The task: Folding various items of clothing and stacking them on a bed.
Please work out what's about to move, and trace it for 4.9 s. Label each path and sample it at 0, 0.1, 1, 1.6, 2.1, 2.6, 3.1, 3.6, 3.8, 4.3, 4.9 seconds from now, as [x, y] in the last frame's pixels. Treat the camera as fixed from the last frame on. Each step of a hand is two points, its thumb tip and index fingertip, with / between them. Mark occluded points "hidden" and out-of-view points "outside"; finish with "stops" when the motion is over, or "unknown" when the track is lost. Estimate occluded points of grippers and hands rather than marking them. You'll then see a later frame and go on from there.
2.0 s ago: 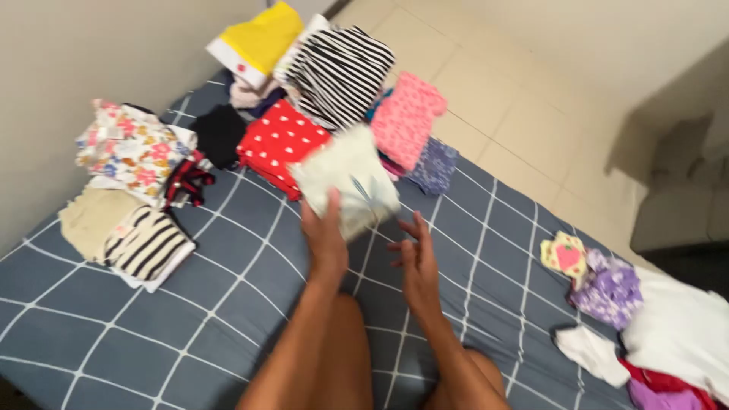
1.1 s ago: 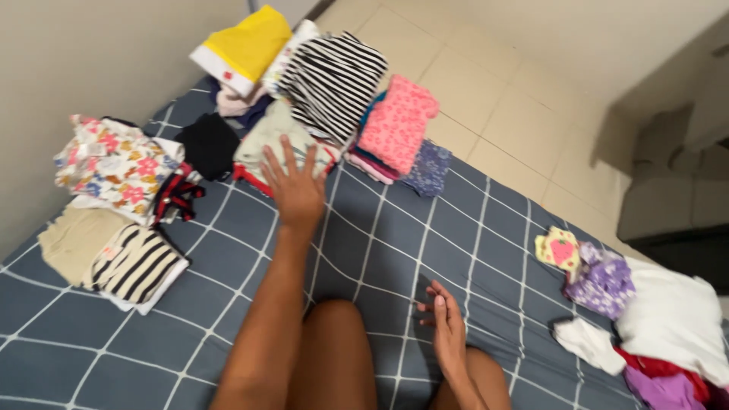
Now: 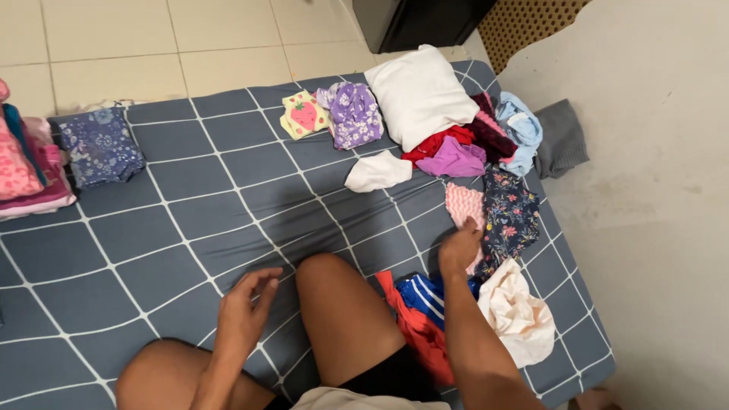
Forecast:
pink chevron cloth: [465, 207] [463, 207] [251, 241] [215, 238] hidden hidden hidden hidden hidden hidden hidden
pink chevron cloth: [474, 260] [474, 260] [463, 210] [290, 276] [262, 259] [263, 224] [261, 248] [248, 249] [244, 225] [253, 260] [252, 262]
left hand: [275, 281]/[277, 270] [277, 283]/[278, 272] [209, 239]/[200, 234] [271, 255]/[262, 253] [253, 233]/[243, 227] [243, 261]/[243, 242] [211, 241]/[191, 241] [217, 259]/[213, 270] [204, 232]/[205, 232] [215, 281]/[207, 294] [217, 289]/[192, 295]
right hand: [456, 231]/[470, 217] [459, 225]/[468, 216] [432, 219]/[455, 198] [293, 274]/[287, 234] [292, 257]/[295, 251] [288, 254]/[279, 233] [309, 220]/[310, 211] [286, 227]/[302, 226] [294, 194]/[299, 198] [303, 236]/[315, 232] [292, 232]/[307, 222]

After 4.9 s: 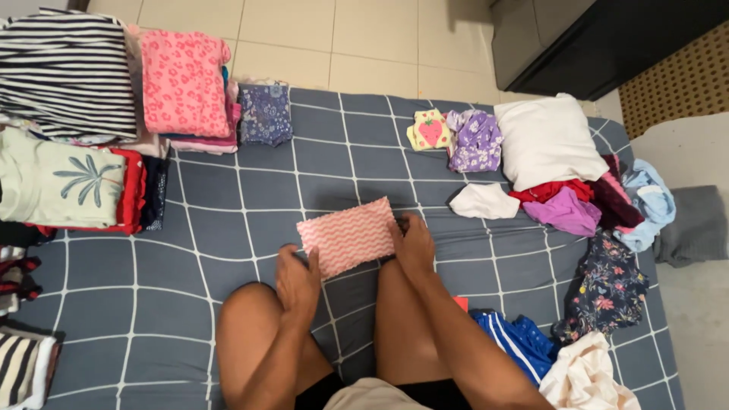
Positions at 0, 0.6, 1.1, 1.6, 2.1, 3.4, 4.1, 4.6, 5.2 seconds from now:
pink chevron cloth: [349, 237] [380, 213] [398, 145] [399, 126] stops
blue shorts with white stripes: [515, 344] [515, 344] [515, 344] [515, 344] [528, 326] [433, 206] [408, 221] [376, 270] [341, 249]
white garment with black waistband: [585, 376] [585, 376] [585, 376] [585, 376] [598, 363] [519, 208] [519, 232] stops
coral long-sleeved cardigan: [461, 304] [461, 304] [483, 325] [504, 345] [524, 363] [448, 258] [444, 265] stops
left hand: [315, 250]/[294, 248] [388, 238]/[379, 219] [356, 230]/[356, 231] [363, 242]/[352, 238] [505, 324]/[506, 301] [413, 247]/[416, 241] [389, 210]/[399, 183] [336, 232]/[338, 206] [352, 229]/[337, 185]
right hand: [388, 222]/[402, 218] [407, 214]/[388, 226] [413, 154]/[420, 135] [426, 225]/[432, 214] [573, 349]/[633, 370] [459, 215]/[470, 198] [445, 218]/[454, 194] [409, 237]/[410, 215] [366, 217]/[382, 143]

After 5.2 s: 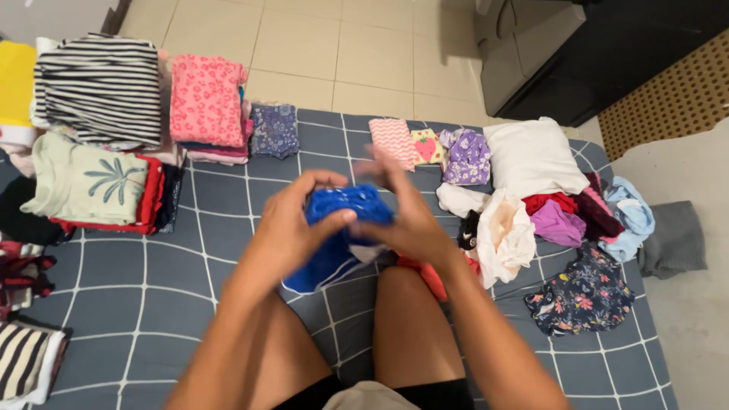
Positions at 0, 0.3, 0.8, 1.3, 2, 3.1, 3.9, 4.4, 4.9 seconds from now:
blue shorts with white stripes: [339, 231] [316, 211] [311, 252] [322, 223] [318, 233] [195, 238] [149, 284] stops
white garment with black waistband: [503, 236] [503, 236] [503, 236] [503, 236] [503, 236] [503, 236] [503, 228] [507, 219] [381, 233]
left hand: [349, 213]/[336, 177] [312, 229]/[327, 195] [335, 303]/[335, 284] [329, 291]/[342, 269] [310, 225]/[303, 208] [196, 243]/[186, 240] [259, 256]/[256, 249] [417, 251]/[403, 230] [414, 222]/[412, 208]
right hand: [361, 206]/[374, 142] [365, 199]/[349, 184] [329, 225]/[346, 227] [353, 191]/[347, 193] [352, 206]/[325, 227] [341, 244]/[337, 240] [451, 241]/[467, 227] [557, 223]/[541, 197] [456, 224]/[468, 185]

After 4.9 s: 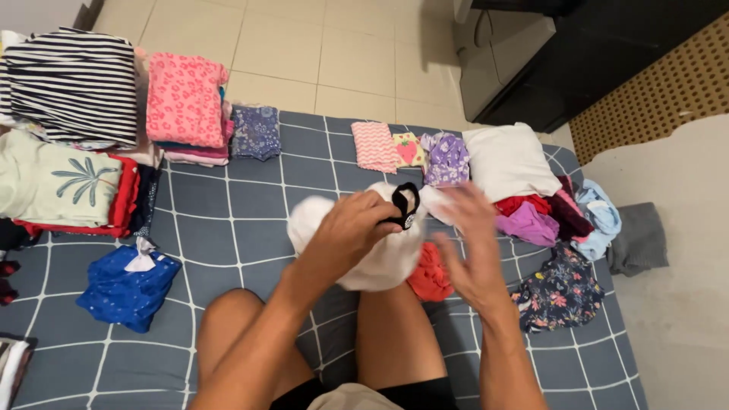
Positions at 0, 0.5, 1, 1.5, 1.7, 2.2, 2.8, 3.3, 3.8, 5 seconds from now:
white garment with black waistband: [364, 239] [392, 270] [384, 231] [338, 253] [317, 212] [314, 253] [300, 244] [299, 237] [109, 281] [120, 291]
coral long-sleeved cardigan: [431, 273] [431, 273] [431, 273] [431, 273] [431, 273] [431, 273] [431, 273] [431, 273] [431, 273] [406, 232]
left hand: [397, 228]/[395, 214] [345, 253]/[328, 234] [357, 206]/[335, 184] [329, 228]/[340, 195] [311, 270]/[332, 249] [316, 305]/[331, 287] [306, 242]/[303, 226] [273, 233]/[269, 240] [83, 289]/[52, 301] [390, 250]/[364, 202]
right hand: [437, 230]/[448, 192] [415, 245]/[425, 230] [418, 213]/[436, 210] [355, 231]/[350, 203] [350, 254]/[338, 237] [346, 236]/[352, 232] [337, 226]/[313, 238] [313, 227]/[322, 240] [131, 266]/[130, 249] [446, 219]/[430, 220]

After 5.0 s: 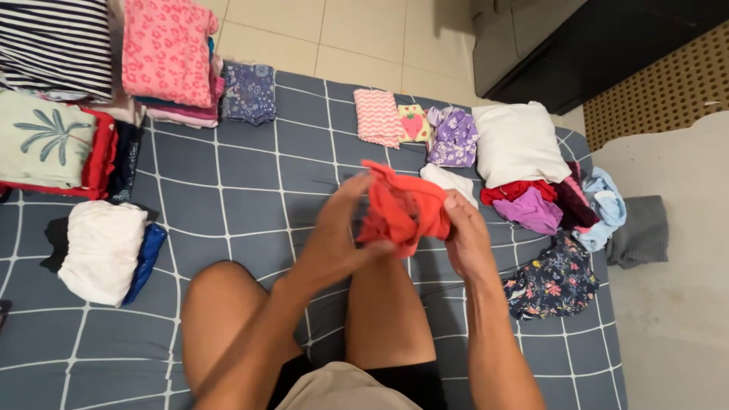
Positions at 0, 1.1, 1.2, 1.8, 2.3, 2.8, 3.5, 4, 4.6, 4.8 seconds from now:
coral long-sleeved cardigan: [403, 210] [332, 194] [330, 195] [318, 200] [325, 225] [328, 223] [336, 196] [368, 161] [371, 139] [366, 172]
left hand: [387, 230]/[363, 176] [162, 156]/[148, 141] [178, 139]/[168, 128] [268, 232]/[257, 219] [314, 199]/[292, 191] [301, 149]/[289, 153] [300, 151]/[293, 146] [305, 135]/[290, 127] [366, 152]/[357, 160] [375, 173]/[379, 151]
right hand: [448, 199]/[430, 199] [552, 168]/[554, 143] [503, 152]/[504, 139] [364, 242]/[370, 234] [347, 189]/[364, 187] [367, 167]/[378, 167] [394, 164]/[400, 153] [396, 130]/[422, 144] [382, 149]/[379, 161] [413, 152]/[390, 153]

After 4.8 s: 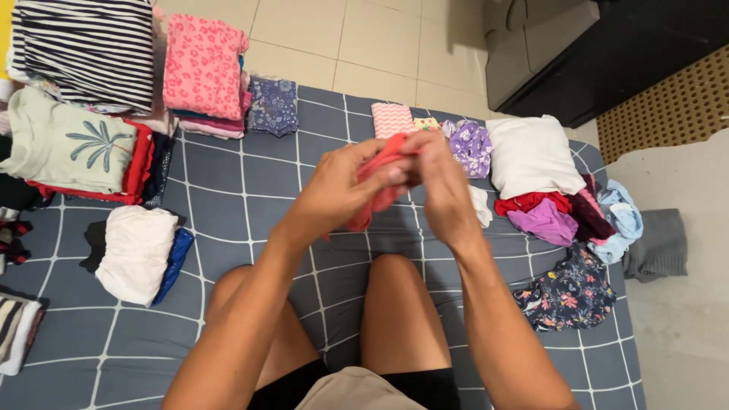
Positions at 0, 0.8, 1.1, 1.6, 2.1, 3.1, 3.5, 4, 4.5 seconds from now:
coral long-sleeved cardigan: [382, 177] [440, 194] [447, 198] [433, 210] [367, 199] [351, 201] [350, 202] [351, 205] [359, 207]
left hand: [395, 167]/[398, 148] [393, 211]/[388, 202] [422, 223]/[405, 211] [359, 248]/[353, 238] [263, 199]/[257, 200] [293, 174]/[280, 169] [307, 166]/[274, 170] [284, 164]/[286, 174] [364, 213]/[359, 194]
right hand: [429, 149]/[408, 151] [464, 157]/[460, 152] [478, 169]/[478, 162] [464, 166]/[465, 160] [411, 147]/[411, 145] [339, 223]/[341, 216] [361, 194]/[366, 185] [363, 165]/[372, 161] [376, 252]/[371, 250]

